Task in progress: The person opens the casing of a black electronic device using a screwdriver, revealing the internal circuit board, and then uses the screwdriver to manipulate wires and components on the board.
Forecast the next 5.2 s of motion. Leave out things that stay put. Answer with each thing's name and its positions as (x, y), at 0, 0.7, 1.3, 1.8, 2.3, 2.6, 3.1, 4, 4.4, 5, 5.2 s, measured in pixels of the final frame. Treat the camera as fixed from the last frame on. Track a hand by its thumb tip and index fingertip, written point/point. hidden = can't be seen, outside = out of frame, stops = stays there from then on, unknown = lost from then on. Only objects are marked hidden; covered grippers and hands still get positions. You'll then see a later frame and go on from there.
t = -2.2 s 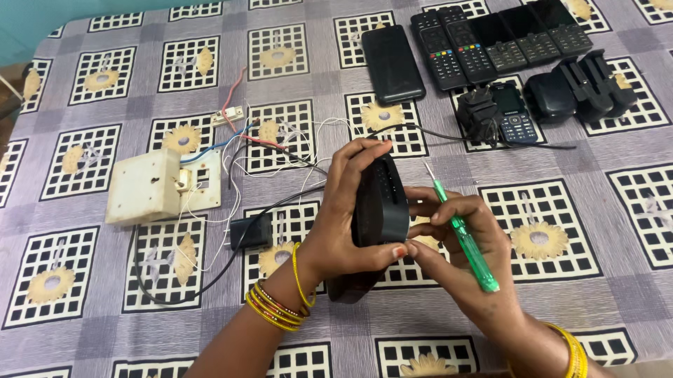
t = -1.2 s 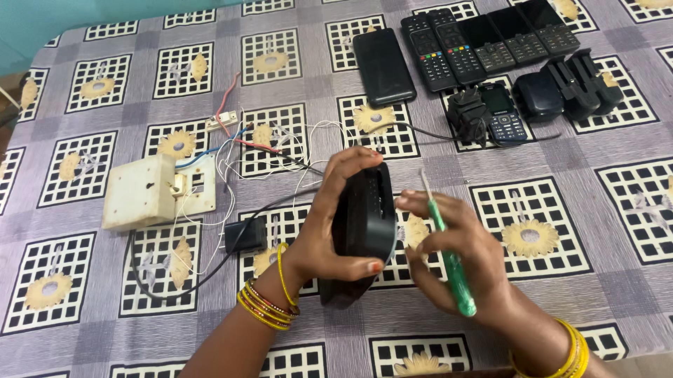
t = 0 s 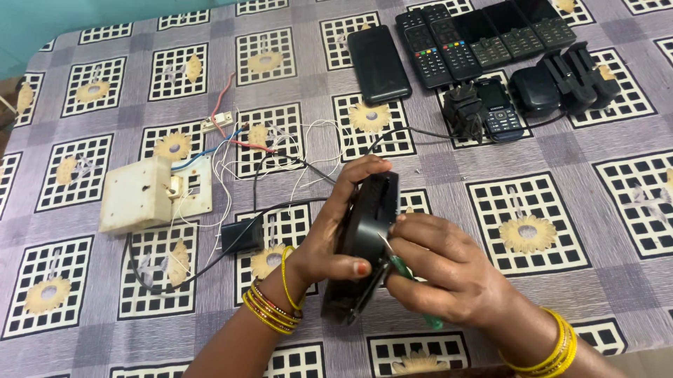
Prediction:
green screwdriver: (410, 281) (493, 296) (529, 283) (467, 278) (515, 256) (561, 217) (534, 222) (514, 215) (512, 217) (411, 225) (408, 232)
black plastic device cover: (363, 242) (352, 228) (286, 199) (304, 202) (290, 151) (276, 132) (159, 114) (249, 143) (273, 150) (306, 156) (301, 151)
white device base with green circuit board: (376, 275) (411, 241) (437, 249) (430, 247) stops
thin white wire: hidden hidden (363, 272) (363, 272) (447, 248) (438, 205) (334, 247) (334, 247) (334, 247) (348, 246) (349, 247)
left hand: (360, 268)/(381, 172) (361, 294)/(349, 180) (219, 177)/(266, 115) (284, 165)/(300, 135) (242, 146)/(235, 121) (226, 140)/(203, 117) (139, 144)/(117, 131) (184, 146)/(162, 133) (213, 169)/(188, 161) (244, 182)/(223, 176) (239, 179)/(218, 175)
right hand: (391, 281)/(394, 277) (457, 299)/(466, 293) (510, 265)/(501, 259) (443, 271)/(442, 266) (467, 252)/(485, 253) (509, 215)/(528, 213) (489, 229)/(498, 222) (477, 214)/(480, 209) (475, 216)/(477, 211) (377, 225)/(378, 213) (366, 215)/(368, 219)

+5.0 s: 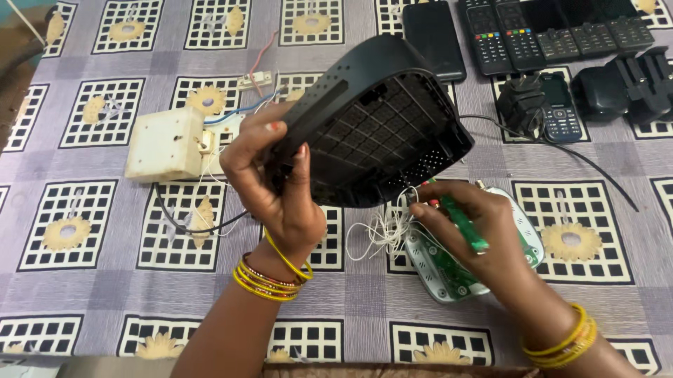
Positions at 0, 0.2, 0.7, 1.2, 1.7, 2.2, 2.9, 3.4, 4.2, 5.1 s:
green screwdriver: (460, 218) (455, 225) (455, 230) (445, 230) (458, 245) (436, 260) (521, 207) (533, 221) (450, 217) (505, 255)
black plastic device cover: (373, 126) (365, 118) (351, 112) (353, 103) (331, 117) (334, 120) (369, 153) (370, 168) (309, 111) (324, 115)
thin white wire: (386, 229) (386, 230) (385, 229) (388, 236) (403, 256) (393, 258) (442, 243) (444, 247) (414, 222) (442, 240)
left hand: (298, 146)/(277, 136) (292, 141)/(271, 133) (284, 122)/(259, 112) (286, 119)/(263, 104) (254, 90)/(231, 75) (263, 96)/(240, 80) (301, 122)/(320, 101) (307, 140)/(331, 125) (286, 119)/(304, 104) (278, 149)/(277, 132)
right hand: (422, 213)/(423, 199) (410, 200)/(410, 204) (412, 205)/(410, 211) (402, 213)/(398, 221) (421, 220)/(426, 243) (401, 230)/(422, 258) (479, 194)/(474, 219) (483, 213)/(471, 228) (400, 205)/(411, 195) (449, 231)/(449, 230)

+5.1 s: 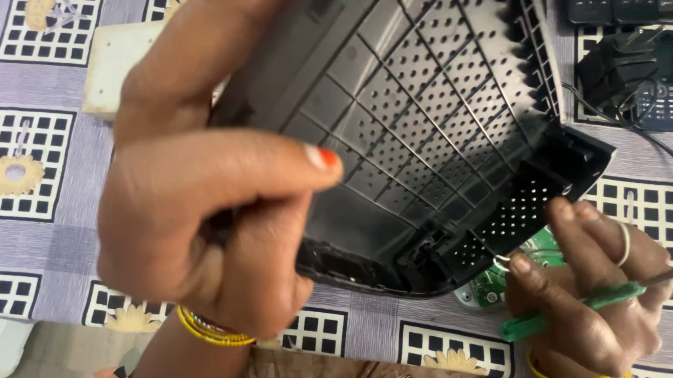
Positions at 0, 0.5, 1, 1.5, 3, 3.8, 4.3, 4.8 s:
green screwdriver: (594, 301) (592, 315) (557, 250) (496, 238) (561, 227) (567, 231) (558, 251) (607, 261)
black plastic device cover: (421, 142) (416, 144) (429, 134) (501, 96) (417, 84) stops
thin white wire: (505, 262) (501, 272) (477, 244) (453, 240) (480, 251) (486, 245) (384, 188) (405, 213)
left hand: (302, 153)/(303, 128) (278, 110)/(279, 91) (388, 47)/(392, 18) (514, 192)/(505, 125) (504, 202)/(499, 191) (477, 195)/(482, 198) (9, 55)/(38, 68) unknown
right hand: (512, 248)/(516, 250) (507, 263)/(514, 265) (486, 211)/(513, 228) (463, 204)/(469, 204) (507, 195)/(481, 193) (508, 183)/(510, 184) (493, 234)/(495, 205) (537, 238)/(544, 223)

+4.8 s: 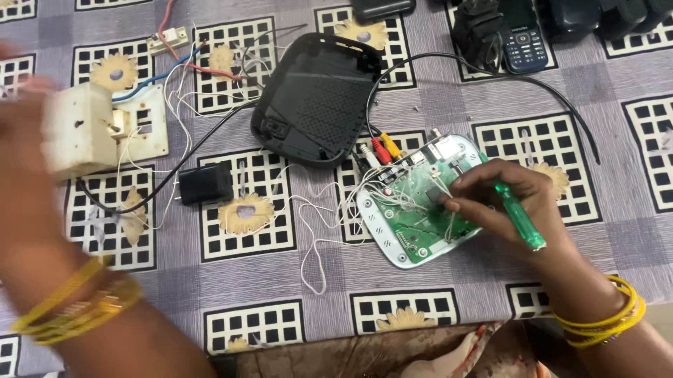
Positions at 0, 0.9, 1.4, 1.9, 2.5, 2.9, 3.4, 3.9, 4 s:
green screwdriver: (515, 210) (569, 222) (541, 150) (559, 147) (583, 173) (542, 220) (557, 208) (545, 199) (545, 200)
thin white wire: (342, 210) (302, 169) (278, 146) (232, 184) (277, 206) (315, 200) (420, 192) (427, 184) (427, 185)
right hand: (457, 205)/(459, 190) (521, 244)/(532, 232) (539, 176)/(551, 193) (554, 158)/(572, 169) (548, 157)/(567, 161) (478, 207)/(504, 206) (499, 193)/(513, 199) (497, 191)/(507, 187) (498, 191)/(509, 187)

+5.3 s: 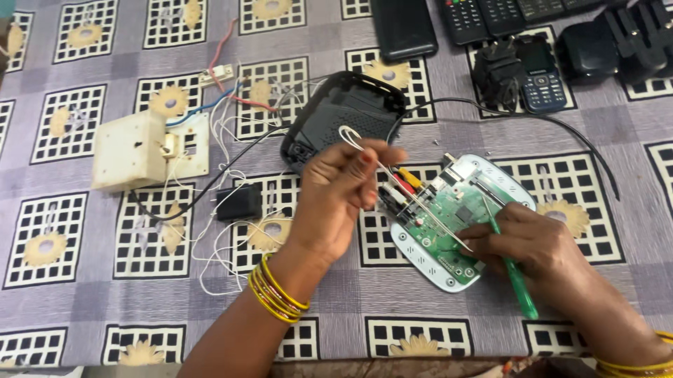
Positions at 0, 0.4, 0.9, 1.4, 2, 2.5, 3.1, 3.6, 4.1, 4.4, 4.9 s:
green screwdriver: (509, 262) (520, 272) (532, 264) (544, 258) (532, 269) (539, 265) (537, 270) (534, 258) (534, 264) (536, 260) (544, 243)
thin white wire: (389, 176) (327, 159) (285, 154) (362, 148) (369, 146) (365, 140) (363, 145) (370, 149) (366, 138) (360, 142) (366, 143)
left hand: (370, 155)/(384, 152) (232, 99)/(244, 97) (103, 97)/(107, 74) (350, 169)/(332, 193) (448, 239)/(460, 231) (346, 140)/(352, 129) (445, 231)/(455, 227) (338, 153)/(358, 137) (460, 252)/(485, 241) (437, 239)/(452, 235) (440, 230)/(449, 225)
right hand: (475, 258)/(476, 254) (484, 264)/(480, 258) (483, 249)/(482, 234) (489, 241)/(497, 234) (484, 254)/(489, 247) (488, 247)/(494, 246) (485, 256)/(488, 245) (487, 244)/(491, 234) (485, 258)/(488, 246) (486, 254)/(493, 246) (513, 216)/(506, 193)

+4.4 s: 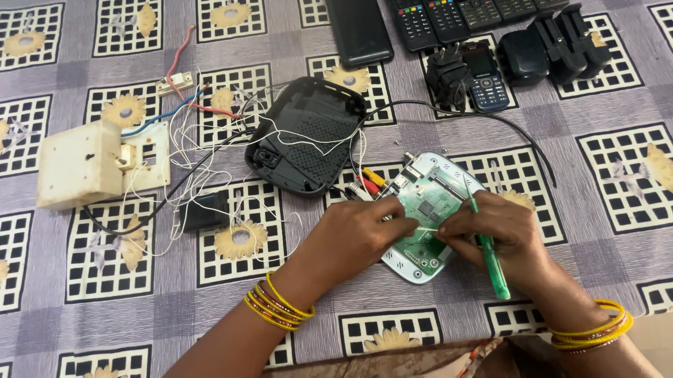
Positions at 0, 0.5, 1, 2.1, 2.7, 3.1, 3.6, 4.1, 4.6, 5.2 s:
green screwdriver: (486, 244) (492, 227) (556, 159) (543, 145) stops
thin white wire: (316, 143) (321, 143) (318, 143) (296, 159) (318, 168) (322, 170) (319, 164) (308, 163) (323, 166) (317, 160)
left hand: (396, 232)/(410, 227) (397, 223)/(406, 217) (392, 224)/(397, 214) (403, 242)/(400, 235) (413, 244)/(409, 234) (408, 231)/(405, 221) (407, 239)/(407, 229) (420, 237)/(412, 229) (432, 247)/(428, 242) (402, 198)/(394, 194)
right hand: (442, 242)/(447, 234) (462, 204)/(454, 183) (555, 175)/(561, 158) (441, 219)/(425, 193) (471, 214)/(482, 224) (476, 234)/(460, 234) (458, 225)/(439, 211) (456, 223)/(449, 204) (475, 209)/(454, 180) (497, 222)/(492, 221)

